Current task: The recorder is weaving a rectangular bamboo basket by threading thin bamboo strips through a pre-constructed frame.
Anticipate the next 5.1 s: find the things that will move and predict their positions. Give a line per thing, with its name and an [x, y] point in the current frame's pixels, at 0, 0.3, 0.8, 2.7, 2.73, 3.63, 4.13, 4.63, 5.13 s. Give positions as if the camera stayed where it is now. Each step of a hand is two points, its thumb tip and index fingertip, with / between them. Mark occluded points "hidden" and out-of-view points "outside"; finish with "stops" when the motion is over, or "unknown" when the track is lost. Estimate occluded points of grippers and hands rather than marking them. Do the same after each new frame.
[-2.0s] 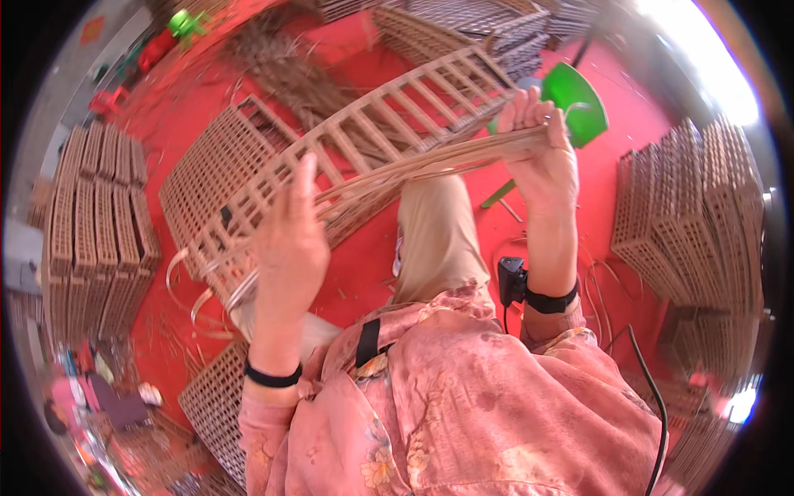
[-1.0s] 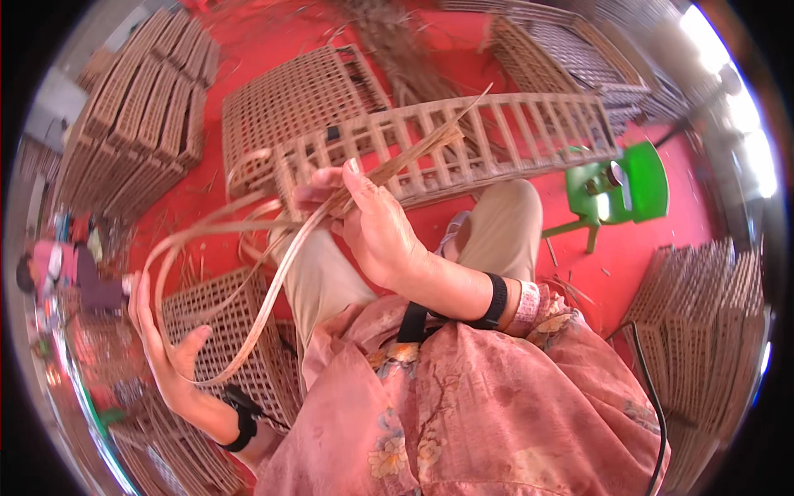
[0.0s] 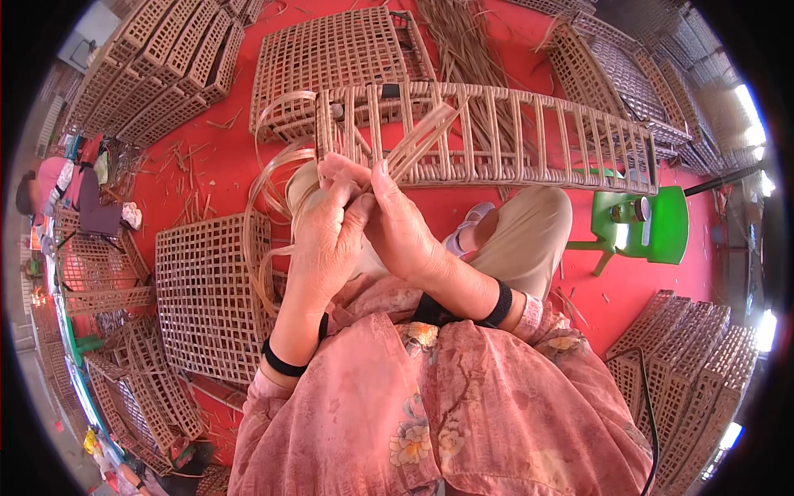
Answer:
bundle of thin bamboo strips: [378, 171] [360, 198] [352, 203] [560, 150] [562, 151] [579, 184] [592, 197] [554, 187] [523, 227]
left hand: [366, 195]/[361, 193] [342, 207]/[334, 216] [337, 210]/[330, 228] [348, 140]/[355, 120] [349, 140]/[357, 122] [441, 167]/[437, 170] [483, 188]/[473, 196] [523, 193]/[514, 192] [509, 229]/[496, 233]
right hand: [383, 165]/[332, 161] [401, 165]/[380, 173] [448, 156]/[431, 151] [757, 264]/[755, 260] [757, 263]/[755, 260] [743, 250]/[739, 241] [743, 256]/[739, 245] [684, 233]/[667, 224] [549, 226]/[519, 211]

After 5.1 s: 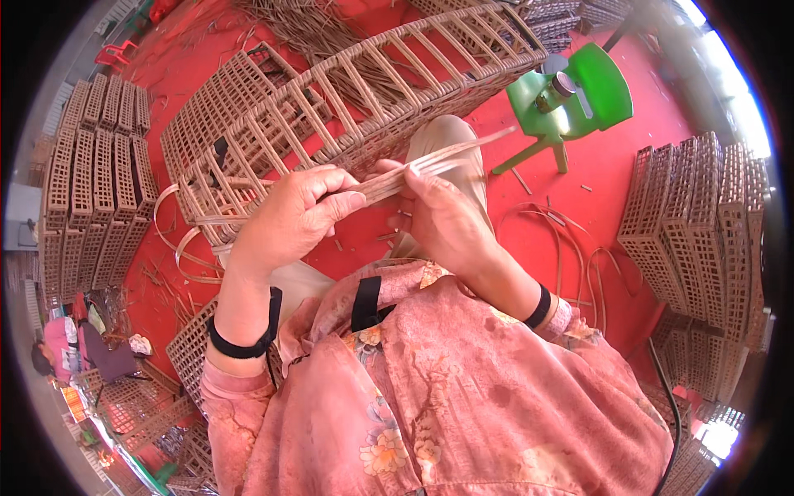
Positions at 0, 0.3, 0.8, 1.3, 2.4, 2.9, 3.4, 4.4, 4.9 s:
bundle of thin bamboo strips: [385, 184] [378, 202] [306, 224] [266, 204] [233, 226] [237, 256] [245, 269] [247, 295] [242, 282]
left hand: [361, 198]/[359, 207] [327, 223]/[321, 242] [169, 288]/[173, 313] [147, 305]/[168, 322] [220, 256]/[219, 254] [222, 270]/[231, 266] [228, 285]/[234, 276] [224, 308]/[234, 299] [231, 304]/[234, 293]
right hand: [414, 166]/[380, 170] [450, 157]/[429, 159] [413, 148]/[394, 161] [324, 121]/[310, 137] [286, 163]/[282, 154] [245, 224]/[262, 153] [261, 226]/[254, 175] [274, 227]/[276, 226] [263, 228]/[267, 233]

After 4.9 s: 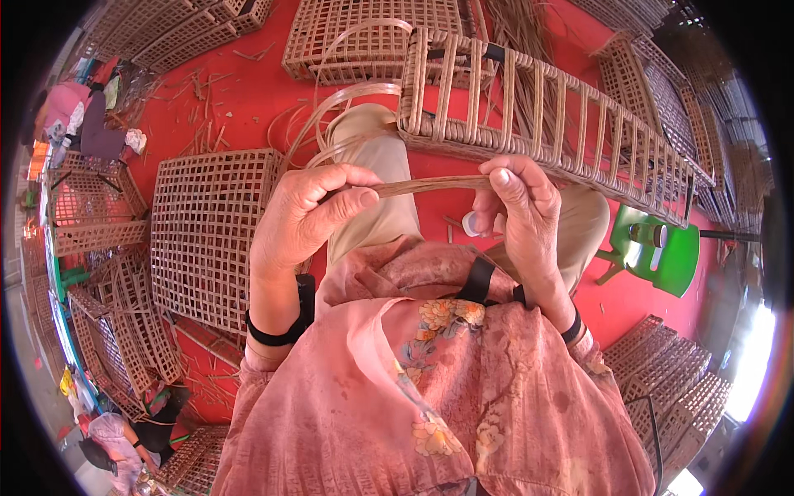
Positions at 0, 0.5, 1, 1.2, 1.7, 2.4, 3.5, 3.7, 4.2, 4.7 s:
rectangular woven basket frame: [564, 122] [564, 122] [564, 122] [564, 122] [564, 122] [564, 122] [552, 106] [554, 104] [552, 109] [559, 130]
bundle of thin bamboo strips: [409, 187] [415, 187] [416, 191] [412, 200] [326, 200] [337, 206] [324, 168] [325, 168] [320, 156] [377, 101]
left hand: [373, 199]/[372, 185] [375, 199]/[375, 190] [371, 198]/[370, 194] [368, 204]/[369, 203] [421, 200]/[428, 185] [418, 200]/[419, 187] [399, 130]/[400, 112] [403, 133]/[407, 119] [414, 116]/[409, 108] [483, 118]/[486, 105]
right hand: [499, 170]/[482, 171] [483, 177]/[477, 159] [470, 197]/[478, 163] [470, 202]/[474, 190] [455, 195]/[457, 193] [448, 190]/[453, 194] [465, 107]/[462, 93] [463, 108]/[458, 94] [455, 105]/[453, 102] [529, 111]/[521, 117]

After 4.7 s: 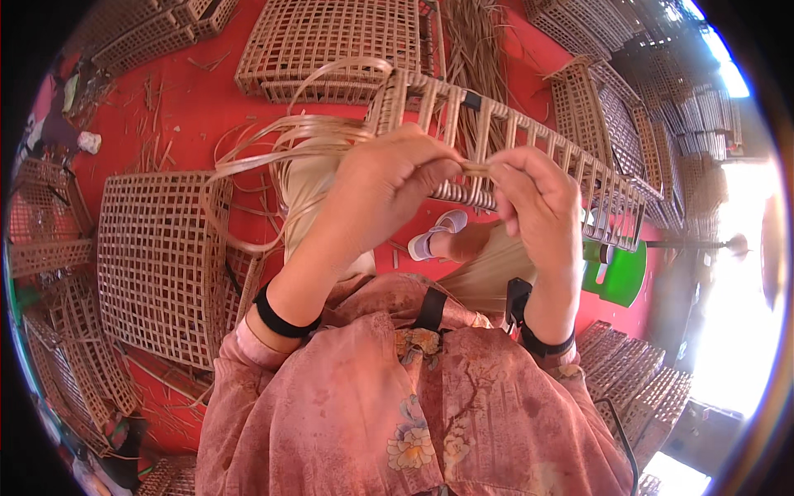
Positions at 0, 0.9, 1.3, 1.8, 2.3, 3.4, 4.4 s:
rectangular woven basket frame: [515, 149] [515, 149] [515, 149] [515, 149] [524, 179] [556, 190] [559, 195]
bundle of thin bamboo strips: [341, 146] [450, 172] [477, 166] [504, 180] [524, 180] [576, 193] [548, 188]
left hand: [451, 172]/[454, 158] [435, 165]/[437, 150] [465, 173]/[457, 177] [490, 182]/[482, 170] [505, 182]/[505, 169] [567, 195]/[562, 186] [541, 195]/[541, 178]
right hand: [498, 166]/[487, 170] [479, 172]/[485, 182] [531, 180]/[520, 178] [538, 189]/[537, 194] [558, 178]/[545, 163] [608, 196]/[592, 198] [572, 194]/[558, 198]

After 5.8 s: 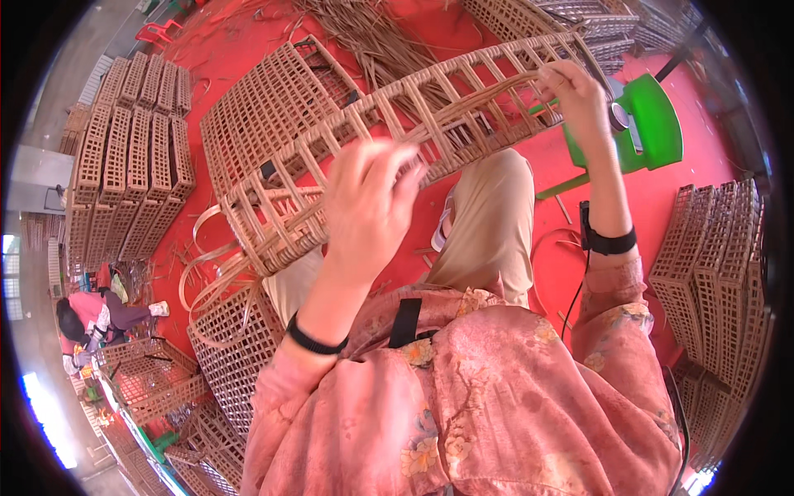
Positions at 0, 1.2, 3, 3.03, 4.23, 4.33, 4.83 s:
rectangular woven basket frame: [403, 139] [303, 191] [321, 180] [321, 180] [336, 174] [337, 172] [355, 172]
bundle of thin bamboo strips: [459, 109] [310, 185] [391, 157] [387, 158] [449, 143] [457, 143] [500, 101]
left hand: [417, 174]/[414, 151] [243, 263]/[249, 241] [374, 177]/[368, 186] [364, 176]/[357, 190] [448, 142]/[443, 129] [448, 141]/[445, 126] [496, 113]/[493, 119]
right hand: [540, 73]/[536, 73] [416, 141]/[422, 138] [426, 130]/[432, 150] [422, 130]/[430, 151] [476, 150]/[457, 149] [473, 149]/[467, 152] [528, 101]/[543, 87]

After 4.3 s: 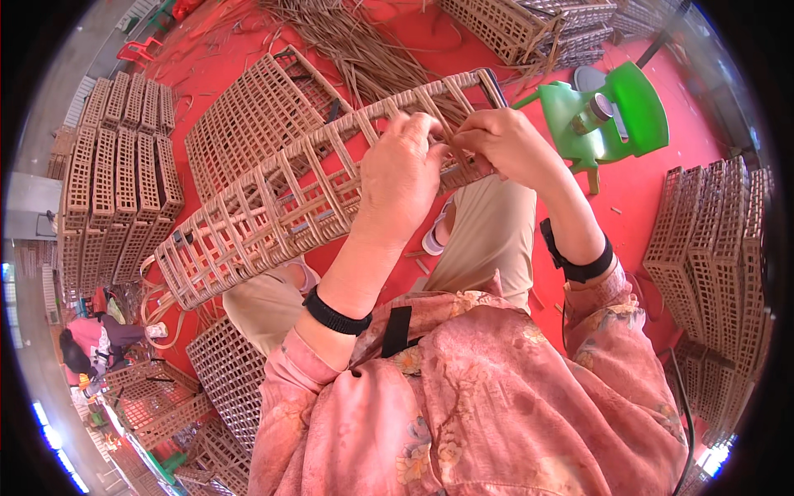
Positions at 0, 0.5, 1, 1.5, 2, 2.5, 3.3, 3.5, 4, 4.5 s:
rectangular woven basket frame: [325, 184] [343, 182] [340, 180] [321, 187] [309, 193] [274, 208] [267, 201] [309, 179] [331, 188] [346, 205]
bundle of thin bamboo strips: [444, 146] [484, 101] [490, 114] [369, 171] [378, 168] [371, 165] [350, 136] [398, 135] [408, 160] [427, 181]
left hand: [435, 145]/[431, 129] [482, 114]/[479, 120] [483, 123]/[479, 113] [509, 122]/[500, 114] [477, 162]/[475, 146] [220, 286]/[207, 284] [212, 284]/[188, 278] [243, 289]/[223, 284] [273, 276]/[248, 274] [322, 276]/[292, 265]
right hand: [460, 151]/[454, 154] [513, 100]/[528, 84] [507, 117]/[512, 89] [525, 93]/[516, 92] [638, 99]/[631, 101] [619, 97]/[609, 96] [546, 65]/[535, 68] [576, 53]/[567, 56] [584, 63]/[576, 67] [580, 64]/[572, 69]

